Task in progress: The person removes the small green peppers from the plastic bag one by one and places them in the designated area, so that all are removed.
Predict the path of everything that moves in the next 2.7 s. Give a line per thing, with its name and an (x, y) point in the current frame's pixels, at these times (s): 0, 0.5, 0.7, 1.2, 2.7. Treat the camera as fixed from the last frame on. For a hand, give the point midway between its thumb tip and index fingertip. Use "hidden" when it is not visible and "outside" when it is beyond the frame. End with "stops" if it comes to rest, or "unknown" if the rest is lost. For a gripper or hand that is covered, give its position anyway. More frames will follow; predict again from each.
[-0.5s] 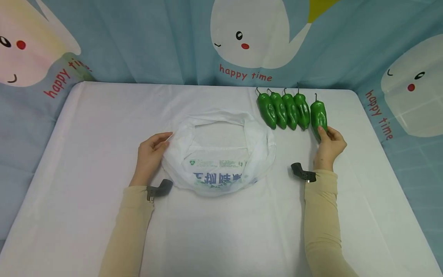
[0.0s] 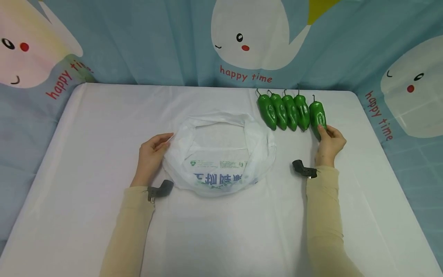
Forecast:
small green pepper: (317, 119) (314, 115) (314, 116) (312, 113) (310, 112)

